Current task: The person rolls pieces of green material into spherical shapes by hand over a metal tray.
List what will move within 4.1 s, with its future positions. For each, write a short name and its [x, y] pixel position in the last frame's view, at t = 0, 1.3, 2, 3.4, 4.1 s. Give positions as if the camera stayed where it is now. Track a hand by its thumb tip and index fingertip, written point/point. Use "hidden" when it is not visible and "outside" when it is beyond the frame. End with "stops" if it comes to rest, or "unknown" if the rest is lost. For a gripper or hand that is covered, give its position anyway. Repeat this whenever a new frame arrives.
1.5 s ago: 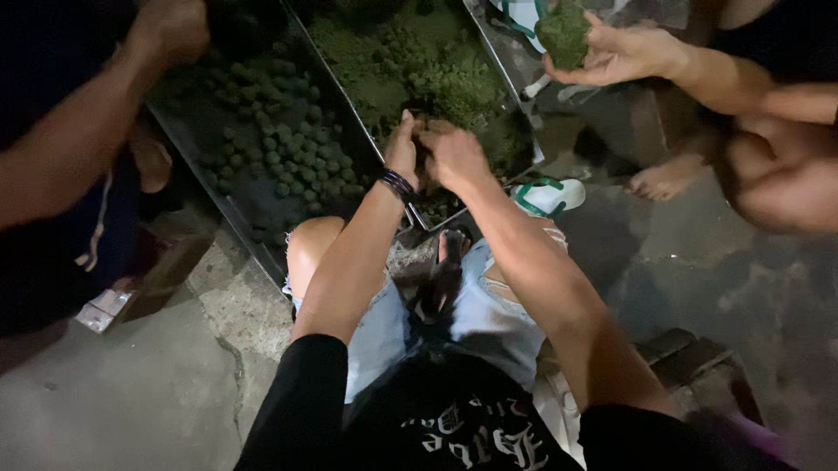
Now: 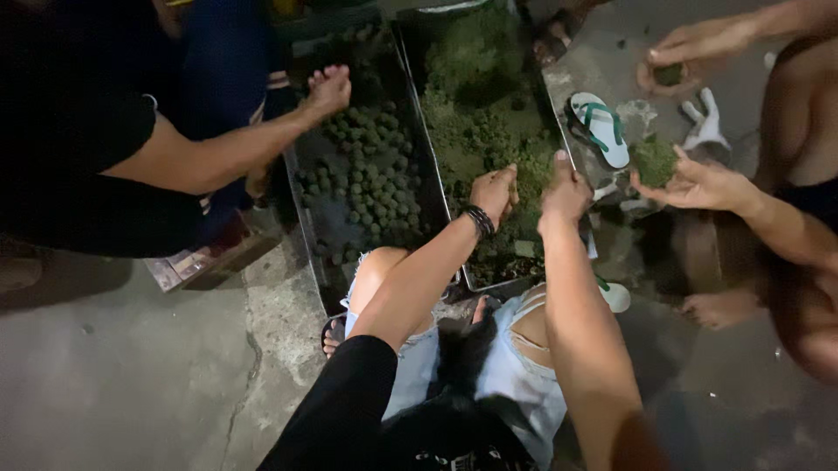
small green lump: hidden hidden [556, 187] [530, 194] [531, 204]
left hand: [512, 167]/[512, 190] [500, 168]/[506, 181] [490, 165]/[501, 190] [511, 185]/[512, 196] [517, 192]/[515, 196]
right hand: [563, 154]/[558, 180] [566, 160]/[558, 169] [563, 162]/[551, 170] [515, 199]/[535, 180] [514, 209]/[527, 195]

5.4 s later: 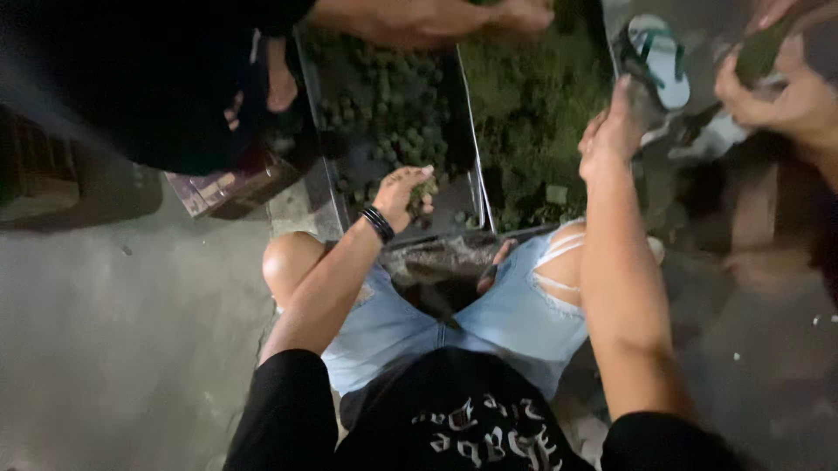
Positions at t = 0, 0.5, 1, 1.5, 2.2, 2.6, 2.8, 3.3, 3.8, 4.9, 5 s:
small green lump: [420, 196] [450, 190] [454, 178] hidden hidden hidden hidden hidden [511, 117] [510, 111] [508, 106]
small green lump: hidden hidden hidden hidden hidden hidden hidden hidden [556, 121] [569, 111] [577, 115]
left hand: [427, 169]/[424, 179] [459, 162]/[454, 174] [459, 156]/[459, 160] [469, 126]/[482, 132] [491, 109]/[501, 118] [497, 87]/[511, 98] [495, 74]/[513, 93] [507, 79]/[509, 113] [505, 84]/[522, 98] [512, 77]/[523, 89] [510, 74]/[519, 84]
right hand: [627, 84]/[623, 88] [572, 81]/[573, 112] [508, 81]/[507, 81] [484, 154]/[479, 136] [504, 132]/[497, 118] [530, 105]/[530, 95] [554, 95]/[558, 90] [590, 87]/[575, 126] [572, 99]/[567, 99] [592, 96]/[581, 91] [596, 89]/[582, 87]

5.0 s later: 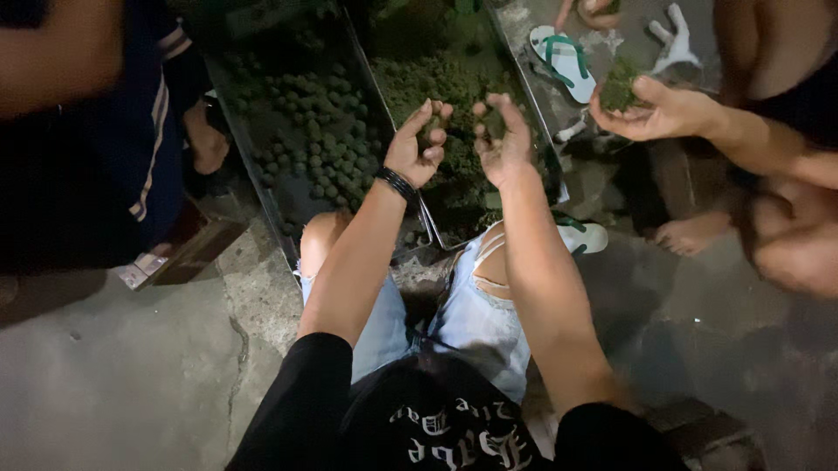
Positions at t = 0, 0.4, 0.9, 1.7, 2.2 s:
small green lump: [428, 131] [427, 133] [426, 135] [417, 136] [411, 136]
left hand: [422, 102]/[433, 109] [411, 101]/[417, 137] [418, 104]/[431, 113] [404, 109]/[410, 146] [403, 104]/[415, 110]
right hand: [503, 98]/[491, 98] [518, 88]/[508, 123] [510, 92]/[490, 114] [512, 95]/[504, 120] [509, 90]/[487, 111]

